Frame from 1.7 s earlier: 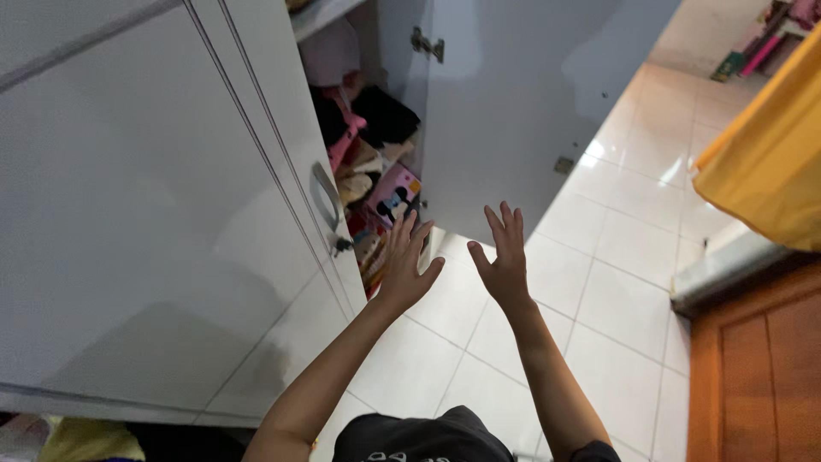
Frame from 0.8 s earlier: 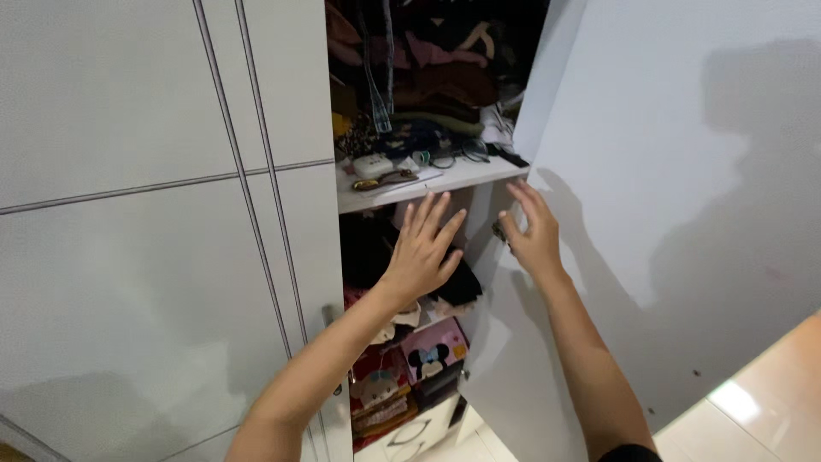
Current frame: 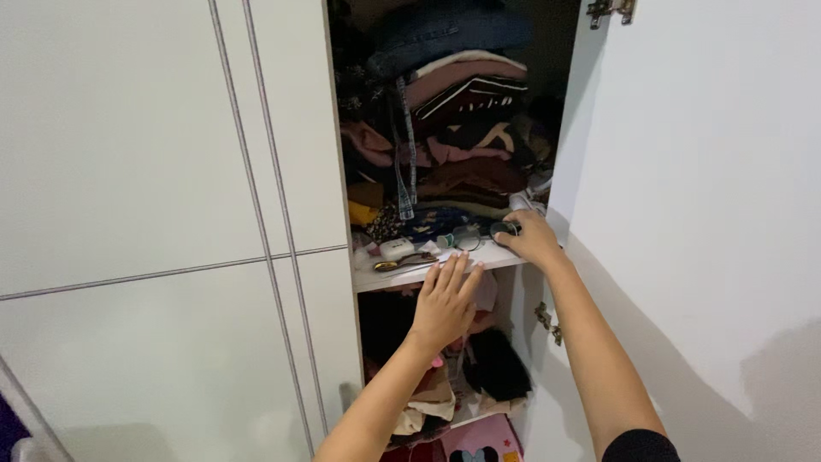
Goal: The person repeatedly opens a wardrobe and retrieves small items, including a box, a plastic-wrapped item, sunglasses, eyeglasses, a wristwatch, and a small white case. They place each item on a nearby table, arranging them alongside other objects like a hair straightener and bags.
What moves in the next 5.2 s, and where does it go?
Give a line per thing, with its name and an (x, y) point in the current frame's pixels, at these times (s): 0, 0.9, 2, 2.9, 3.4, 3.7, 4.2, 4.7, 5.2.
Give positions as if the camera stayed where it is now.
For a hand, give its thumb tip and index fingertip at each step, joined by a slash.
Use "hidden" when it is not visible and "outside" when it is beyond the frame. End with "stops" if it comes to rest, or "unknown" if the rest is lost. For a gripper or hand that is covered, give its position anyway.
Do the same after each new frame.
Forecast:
thin black-framed eyeglasses: (482, 235) (521, 252) outside outside hidden hidden hidden hidden hidden
left hand: (469, 303)/(477, 263) (476, 302)/(473, 264) (541, 437)/(563, 414) outside unknown
right hand: (497, 238)/(509, 219) (555, 268)/(557, 264) outside unknown

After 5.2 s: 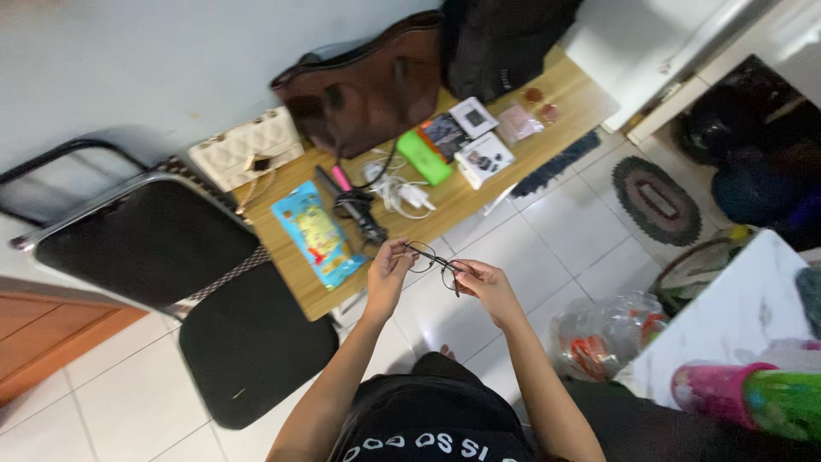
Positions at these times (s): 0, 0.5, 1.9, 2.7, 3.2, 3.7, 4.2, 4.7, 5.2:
thin black-framed eyeglasses: (436, 263) (514, 229) (564, 105) (548, 105) (558, 88) (557, 94) (557, 94) (557, 94) hidden
left hand: (408, 255)/(407, 240) (504, 218)/(494, 195) (560, 84)/(547, 67) (562, 83)/(547, 69) (557, 89)/(541, 74) (532, 103)/(512, 87) (492, 158)/(469, 146) (455, 277)/(427, 283) (418, 428)/outside
right hand: (460, 274)/(453, 264) (550, 235)/(540, 228) (591, 95)/(584, 94) (574, 94)/(575, 94) (579, 73)/(577, 62) (549, 75)/(542, 54) (512, 120)/(496, 99) (459, 231)/(434, 214) (400, 370)/(364, 369)

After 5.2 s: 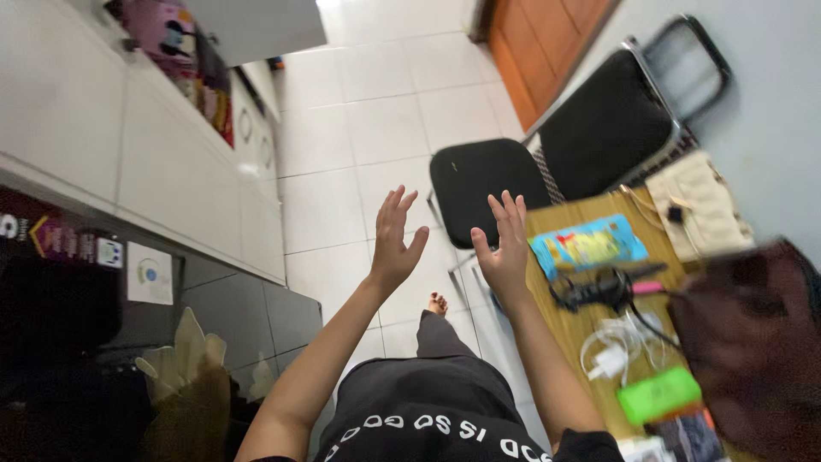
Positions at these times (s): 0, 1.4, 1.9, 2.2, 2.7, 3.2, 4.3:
left hand: (425, 229)/(413, 195) outside outside outside outside outside outside
right hand: (475, 231)/(490, 200) outside outside outside outside outside outside

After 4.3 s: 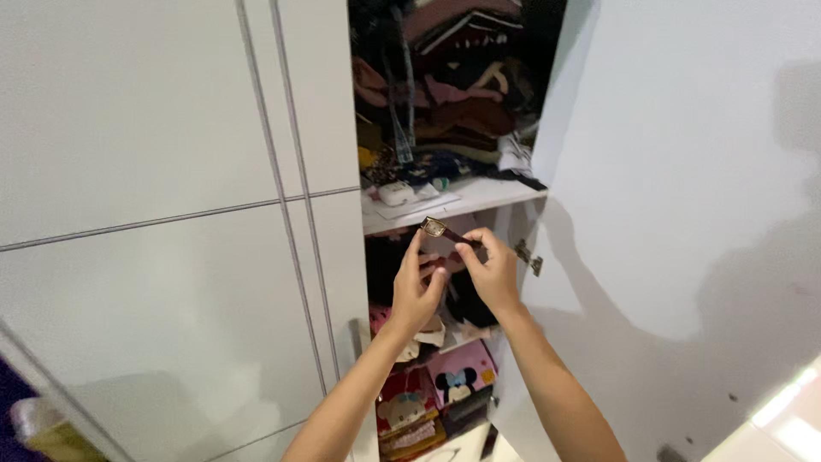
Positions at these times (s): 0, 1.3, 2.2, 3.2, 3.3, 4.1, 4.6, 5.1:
wristwatch with brown strap: (439, 230) outside outside hidden hidden hidden hidden hidden
left hand: (440, 272)/(419, 234) outside outside unknown
right hand: (460, 244)/(468, 240) outside outside unknown

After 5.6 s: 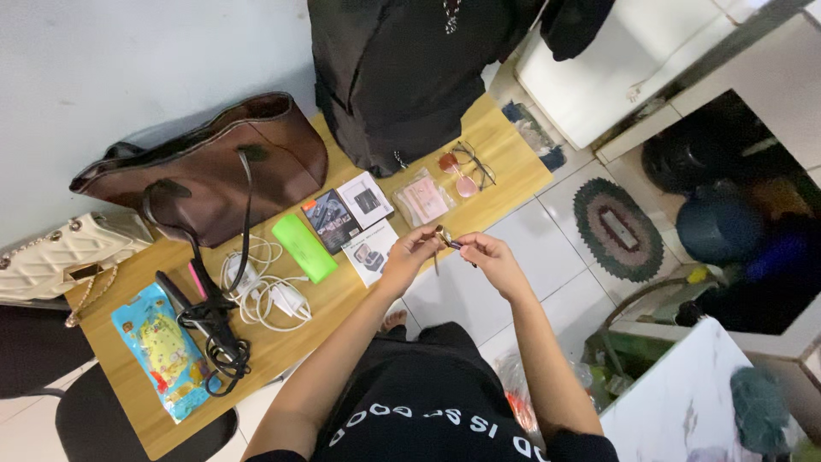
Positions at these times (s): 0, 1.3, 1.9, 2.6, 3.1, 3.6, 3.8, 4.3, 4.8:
wristwatch with brown strap: (445, 237) (464, 211) (466, 209) (459, 228) (459, 228) (459, 228) (459, 228) hidden hidden
left hand: (436, 240)/(440, 229) (459, 239)/(451, 219) (463, 236)/(452, 217) (423, 233)/(407, 208) (359, 286)/(330, 271) (259, 440)/(212, 445) outside outside outside
right hand: (462, 251)/(456, 245) (483, 206)/(477, 199) (480, 201)/(471, 189) (445, 201)/(428, 184) (374, 264)/(352, 247) (268, 412)/(230, 401) outside outside outside

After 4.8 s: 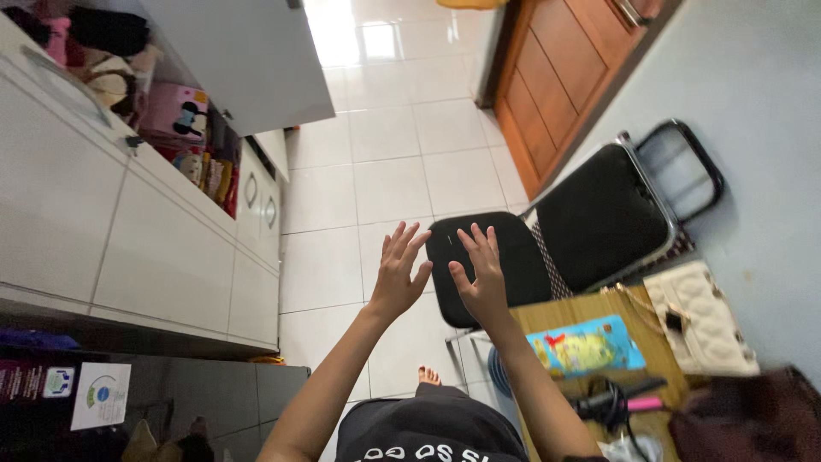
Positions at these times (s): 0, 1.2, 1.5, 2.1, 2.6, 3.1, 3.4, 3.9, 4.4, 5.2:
left hand: (429, 262)/(428, 232) (295, 107)/(283, 83) (255, 82)/(241, 59) (176, 24)/(154, 1) outside outside outside outside outside outside
right hand: (450, 263)/(460, 232) (309, 89)/(309, 62) (275, 67)/(272, 42) (188, 1)/outside outside outside outside outside outside outside

